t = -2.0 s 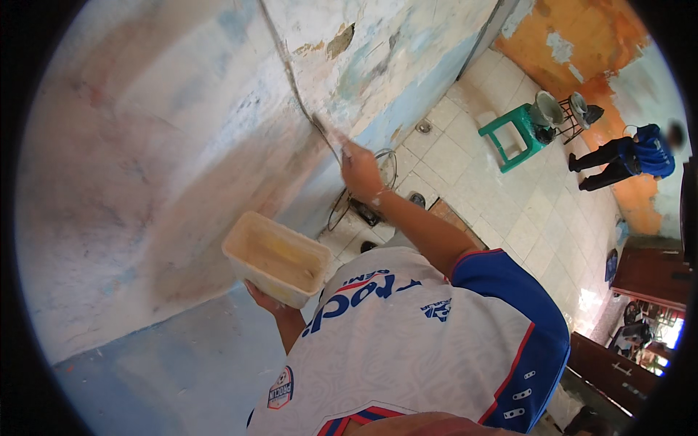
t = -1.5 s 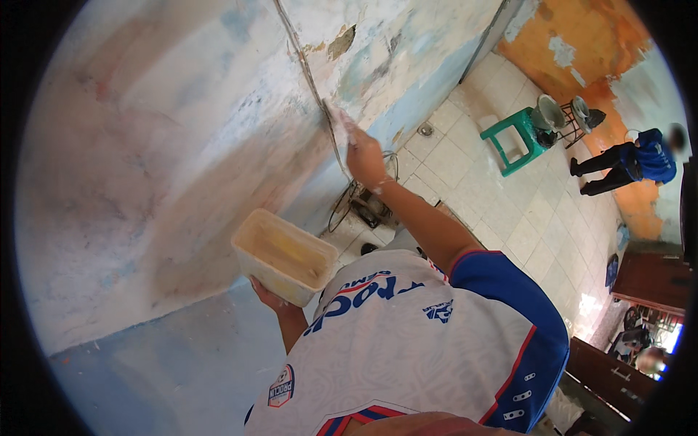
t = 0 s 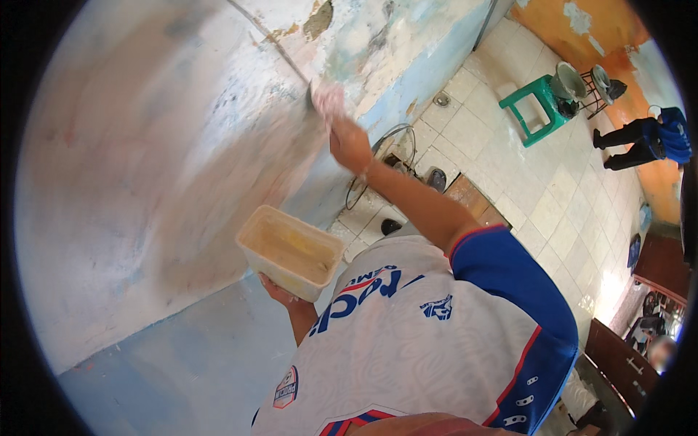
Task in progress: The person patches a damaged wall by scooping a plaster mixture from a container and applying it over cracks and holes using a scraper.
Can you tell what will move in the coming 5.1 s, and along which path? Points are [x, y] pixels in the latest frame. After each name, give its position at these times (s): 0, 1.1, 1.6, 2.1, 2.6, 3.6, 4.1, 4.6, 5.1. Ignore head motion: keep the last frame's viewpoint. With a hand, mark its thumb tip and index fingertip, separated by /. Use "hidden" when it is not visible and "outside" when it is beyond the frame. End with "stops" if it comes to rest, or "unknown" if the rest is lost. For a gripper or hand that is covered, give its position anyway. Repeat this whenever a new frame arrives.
rectangular plastic tub: [290, 252] [294, 250] [297, 252] [291, 253] [299, 232] hidden hidden [319, 228] [341, 196]
red plaster-stained scraper: [327, 99] [334, 100] [332, 102] [376, 31] outside [421, 51] [380, 68] [393, 38] [404, 30]
left hand: [259, 273]/[265, 249] [262, 273]/[270, 247] [264, 273]/[271, 249] [259, 277]/[265, 252] [266, 257]/[273, 232] unknown
right hand: [332, 127]/[326, 115] [329, 125]/[332, 103] [335, 125]/[331, 109] [363, 59]/[366, 56] [407, 16]/[408, 13] [426, 65]/[424, 59] [385, 81]/[385, 67] [387, 58]/[387, 49] [399, 52]/[399, 43]

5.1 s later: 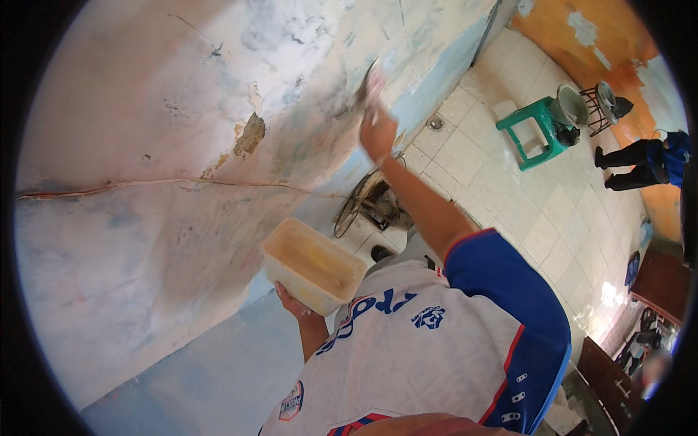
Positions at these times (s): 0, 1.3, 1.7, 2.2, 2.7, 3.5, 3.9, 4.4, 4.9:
rectangular plastic tub: [314, 265] [286, 304] [294, 298] [293, 299] [296, 299] [309, 258] [355, 235] [406, 192] [404, 218]
red plaster-stained scraper: [375, 83] [317, 168] [336, 116] [322, 126] [336, 126] [396, 203] [408, 171] [484, 94] outside
left hand: [277, 283]/[285, 261] [254, 321]/[260, 302] [261, 312]/[267, 294] [261, 315]/[267, 297] [266, 315]/[271, 296] [285, 272]/[298, 252] [317, 250]/[331, 229] [386, 212]/[393, 188] [387, 243]/[388, 218]
right hand: [370, 112]/[371, 99] [323, 191]/[318, 180] [337, 157]/[333, 142] [324, 164]/[319, 150] [339, 152]/[338, 141] [411, 197]/[409, 192] [425, 159]/[418, 157] [498, 88]/[493, 85] outside

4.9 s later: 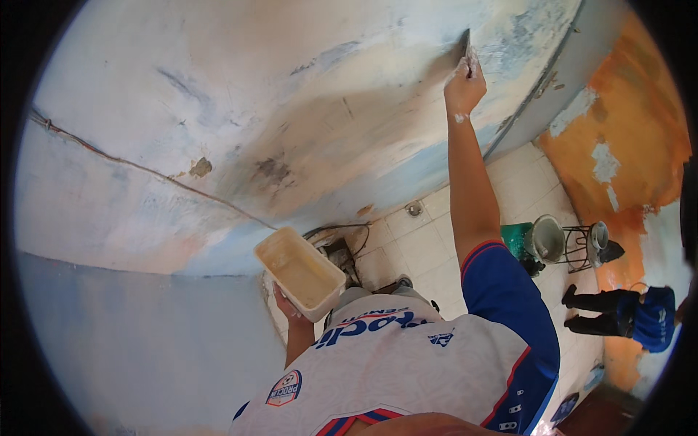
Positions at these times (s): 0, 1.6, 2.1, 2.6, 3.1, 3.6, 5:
rectangular plastic tub: [300, 272] [260, 287] [262, 291] [237, 302] [220, 302] [215, 301] [217, 310]
red plaster-stained scraper: [470, 51] [372, 73] [398, 70] [333, 131] [254, 187] [231, 212] [333, 176]
left hand: [277, 283]/[288, 266] [241, 296]/[250, 279] [242, 302]/[251, 284] [221, 308]/[229, 293] [203, 307]/[212, 294] [201, 310]/[208, 296] [204, 317]/[211, 304]
right hand: [467, 63]/[474, 51] [353, 93]/[360, 90] [374, 95]/[380, 85] [320, 150]/[323, 138] [261, 206]/[259, 198] [239, 226]/[237, 218] [335, 194]/[339, 180]

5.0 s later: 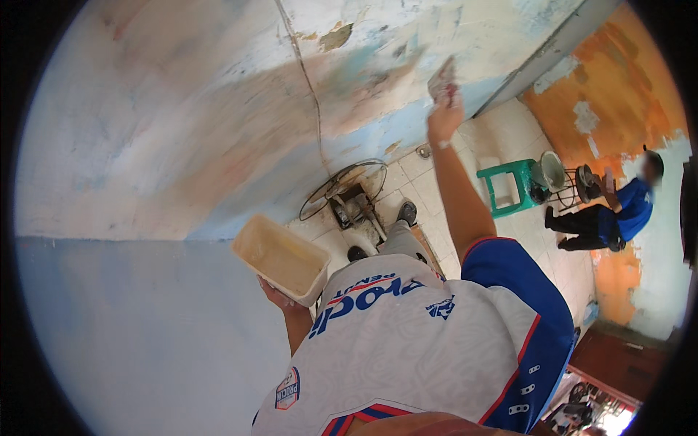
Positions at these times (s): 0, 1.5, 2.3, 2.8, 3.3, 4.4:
rectangular plastic tub: [280, 258] [343, 171] [324, 174] [289, 196] [268, 216] [301, 179]
red plaster-stained scraper: [444, 81] [484, 12] [416, 38] [420, 27] [409, 43] [435, 14]
left hand: [261, 272]/[268, 252] [328, 179]/[330, 161] [306, 186]/[309, 168] [266, 208]/[278, 185] [243, 230]/[253, 208] [276, 190]/[288, 169]
right hand: [446, 97]/[449, 86] [472, 34]/[476, 27] [437, 60]/[432, 50] [435, 50]/[434, 38] [434, 61]/[433, 49] [432, 36]/[432, 26]

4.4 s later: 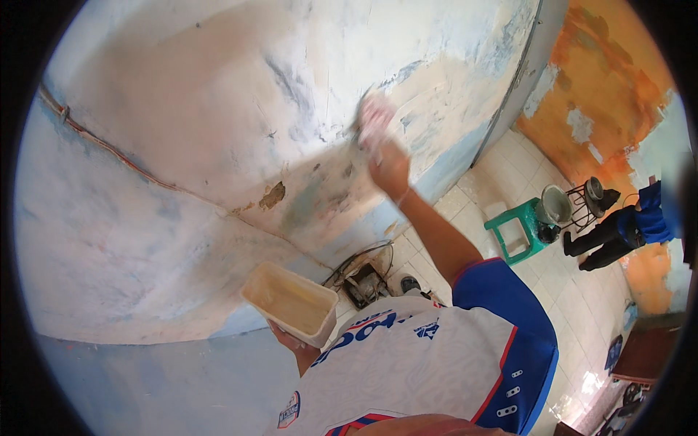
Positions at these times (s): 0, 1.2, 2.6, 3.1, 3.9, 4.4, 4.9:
rectangular plastic tub: [290, 303] [280, 320] [264, 334] stops
red plaster-stained scraper: [375, 118] [391, 138] [304, 239] [303, 238] [348, 209] [326, 246] [323, 253]
left hand: [270, 315]/[278, 295] [260, 334]/[267, 316] [245, 347]/[251, 330] stops
right hand: [377, 145]/[375, 133] [384, 164]/[386, 152] [320, 252]/[316, 239] [308, 258]/[307, 256] [339, 241]/[339, 233] [330, 261]/[327, 251] [335, 261]/[328, 249]

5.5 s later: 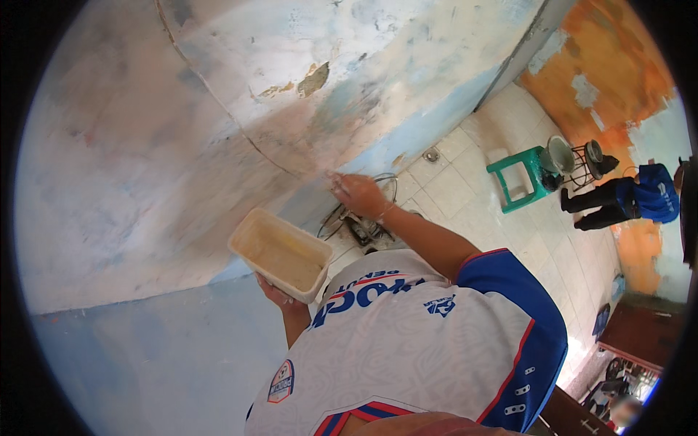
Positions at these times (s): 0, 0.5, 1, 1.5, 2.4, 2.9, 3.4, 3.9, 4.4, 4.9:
rectangular plastic tub: [280, 254] [296, 239] [315, 237] [294, 261] [267, 279] [293, 240] [315, 221] [279, 267] [269, 277] hidden
red plaster-stained scraper: [325, 177] [500, 47] [491, 11] [413, 45] [457, 97] [498, 42] [468, 33] [360, 101] [356, 165] [483, 73]
left hand: [258, 271]/[266, 249] [274, 257]/[280, 235] [296, 253]/[302, 231] [273, 280]/[280, 257] [247, 297]/[253, 276] [276, 253]/[282, 232] [293, 239]/[299, 219] [261, 283]/[265, 262] [251, 292]/[256, 272] unknown
right hand: [338, 182]/[333, 167] [505, 52]/[504, 49] [486, 21]/[489, 16] [401, 67]/[408, 54] [458, 99]/[459, 95] [504, 44]/[501, 43] [456, 42]/[461, 35] [348, 129]/[355, 109] [366, 175]/[363, 166] [487, 76]/[489, 73]

